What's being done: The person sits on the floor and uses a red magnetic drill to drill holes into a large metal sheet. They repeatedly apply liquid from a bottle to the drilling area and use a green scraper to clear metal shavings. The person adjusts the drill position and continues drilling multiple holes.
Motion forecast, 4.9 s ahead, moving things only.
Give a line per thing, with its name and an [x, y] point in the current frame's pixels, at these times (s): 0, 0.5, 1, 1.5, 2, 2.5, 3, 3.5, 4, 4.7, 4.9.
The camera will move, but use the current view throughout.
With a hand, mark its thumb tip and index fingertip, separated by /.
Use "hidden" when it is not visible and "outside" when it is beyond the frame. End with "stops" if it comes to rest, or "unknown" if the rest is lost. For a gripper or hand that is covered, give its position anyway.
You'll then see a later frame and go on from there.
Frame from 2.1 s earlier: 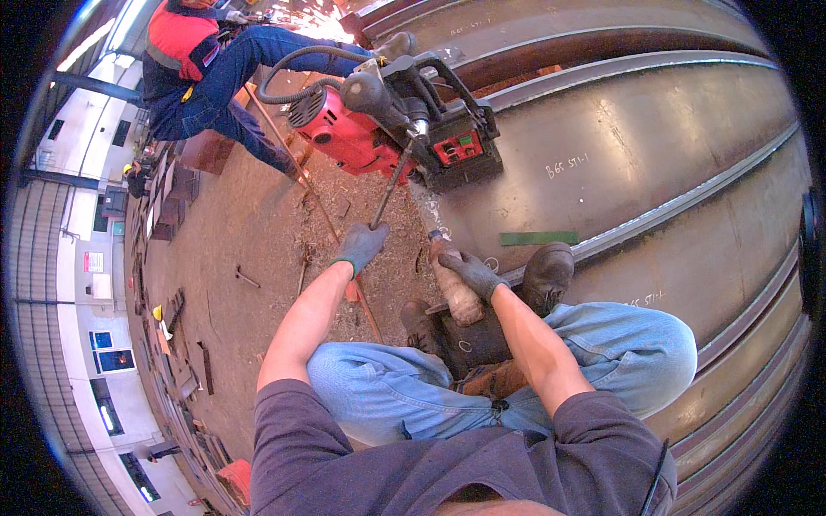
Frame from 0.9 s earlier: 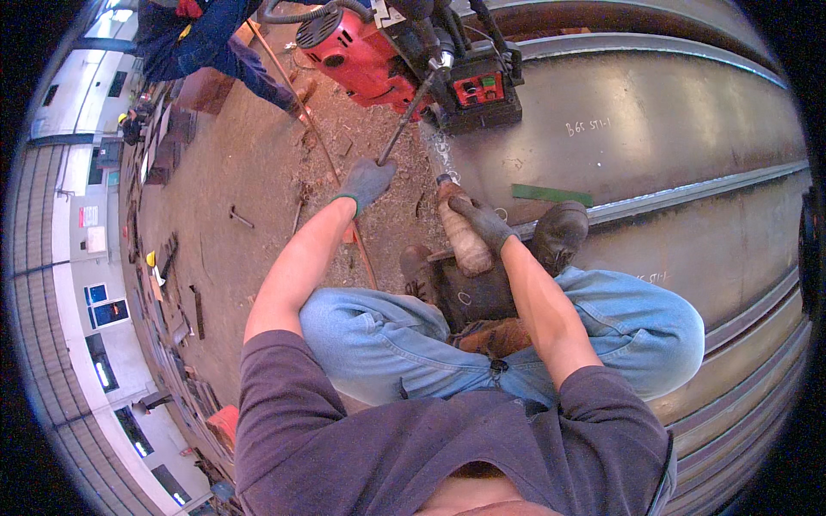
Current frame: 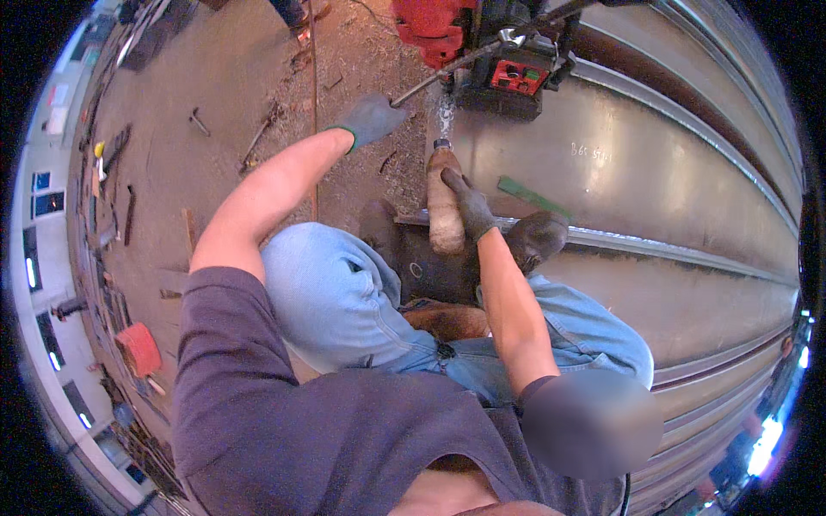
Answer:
spoked metal feed handle of the magnetic drill: [511, 36] [532, 35] [524, 36] [524, 36] [525, 36] [526, 36] [528, 36] [524, 35] [519, 35] [498, 45] [498, 46]
left hand: [406, 113]/[386, 122] [416, 108]/[398, 111] [415, 105]/[396, 111] [414, 106]/[397, 111] [416, 107]/[395, 109] [415, 105]/[400, 111] [417, 106]/[401, 110] [415, 108]/[398, 113] stops

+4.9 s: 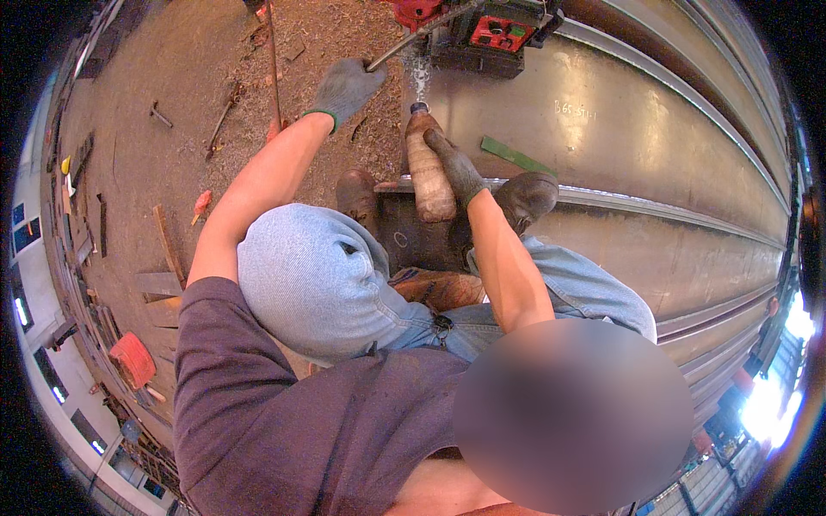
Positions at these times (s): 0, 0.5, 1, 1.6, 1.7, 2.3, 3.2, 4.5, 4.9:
spoked metal feed handle of the magnetic drill: [475, 4] [475, 3] [468, 6] [457, 16] [457, 15] [447, 16] outside [486, 1] [479, 3]

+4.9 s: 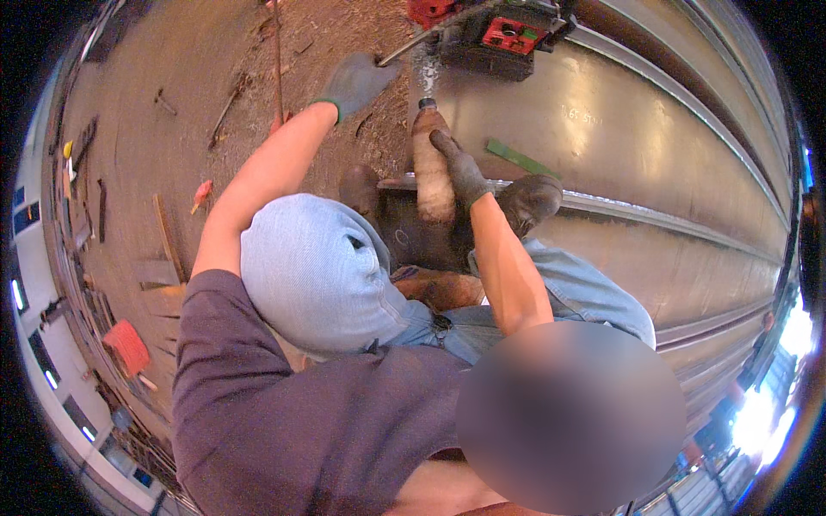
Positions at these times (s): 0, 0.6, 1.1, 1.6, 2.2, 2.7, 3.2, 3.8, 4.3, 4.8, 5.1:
spoked metal feed handle of the magnetic drill: [490, 4] outside [421, 34] [433, 31] [421, 37] [415, 42] [433, 32] stops
left hand: [402, 68]/[378, 81] [369, 53]/[352, 46] [395, 68]/[379, 67] [398, 68]/[383, 68] [398, 66]/[386, 67] [398, 67]/[379, 65] [402, 67]/[379, 70] [397, 67]/[377, 72] stops

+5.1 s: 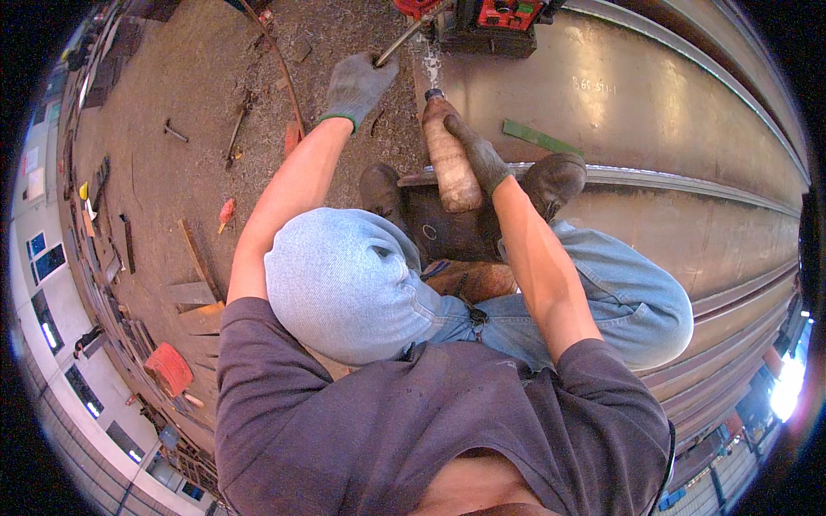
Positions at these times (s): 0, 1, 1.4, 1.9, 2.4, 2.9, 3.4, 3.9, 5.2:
dirty plastic bottle with dark cap: [449, 152] [449, 153] [450, 147] [620, 104] [620, 121] [621, 129] stops
flat green scraper: [539, 138] [539, 138] [539, 138] [539, 138] [539, 138] [539, 138] [539, 138] [551, 143] [397, 60]
spoked metal feed handle of the magnetic drill: [427, 17] [444, 4] [446, 3] outside outside outside outside outside outside
left hand: [394, 60]/[375, 66] [394, 61]/[377, 67] [394, 62]/[376, 69] [371, 56]/[345, 68] unknown
right hand: [448, 120]/[443, 134] [447, 121]/[439, 132] [453, 121]/[460, 124] [626, 81]/[645, 91] [610, 104]/[637, 122] [681, 45]/[670, 28] [580, 65]/[588, 66] [578, 67]/[584, 75] [522, 70]/[526, 84]

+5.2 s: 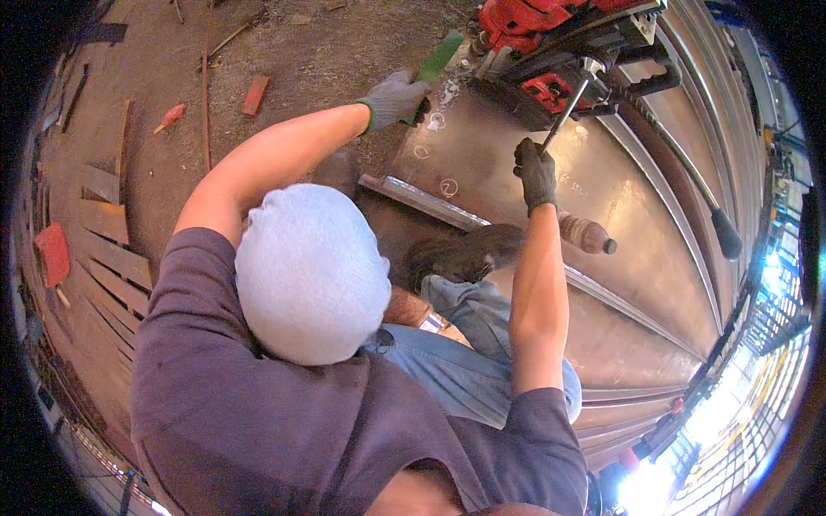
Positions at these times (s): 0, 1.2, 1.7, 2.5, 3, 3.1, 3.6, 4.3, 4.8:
flat green scraper: [434, 67] [451, 65] [437, 72] [409, 29] [442, 90] [437, 84] [384, 40] [431, 63] [449, 84]
left hand: [433, 84]/[416, 89] [457, 88]/[444, 107] [434, 91]/[417, 88] [410, 43]/[401, 56] [420, 99]/[405, 102] [416, 92]/[402, 94] [387, 50]/[373, 63] [423, 78]/[409, 87] [437, 102]/[422, 114]

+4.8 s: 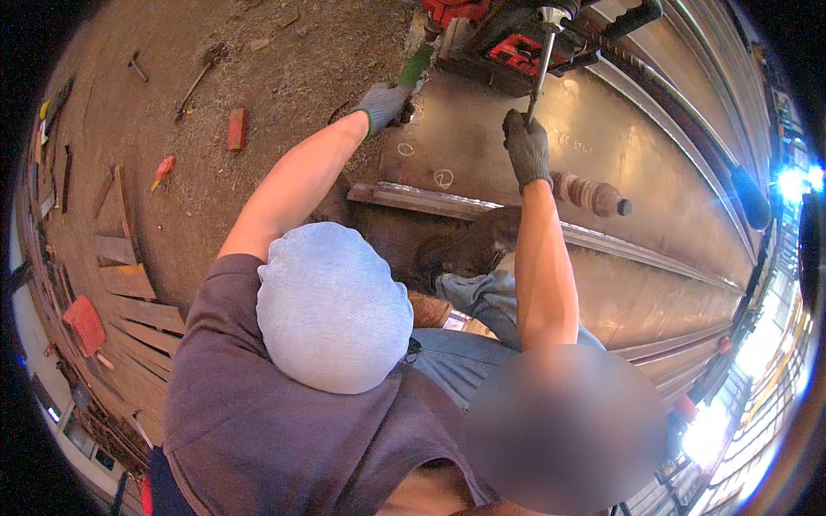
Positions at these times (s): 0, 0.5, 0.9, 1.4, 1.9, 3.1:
flat green scraper: [413, 70] [405, 63] [415, 62] [448, 172] [474, 213] [474, 213]
spoked metal feed handle of the magnetic drill: [554, 17] [547, 23] [541, 27] [551, 19] [586, 49] [466, 116]
left hand: [412, 89]/[400, 104] [393, 78]/[384, 92] [403, 81]/[386, 92] [429, 163]/[425, 151] outside unknown
right hand: [511, 112]/[508, 123] [509, 111]/[507, 124] [509, 107]/[507, 117] [531, 115]/[535, 123] [697, 146]/[695, 132] unknown

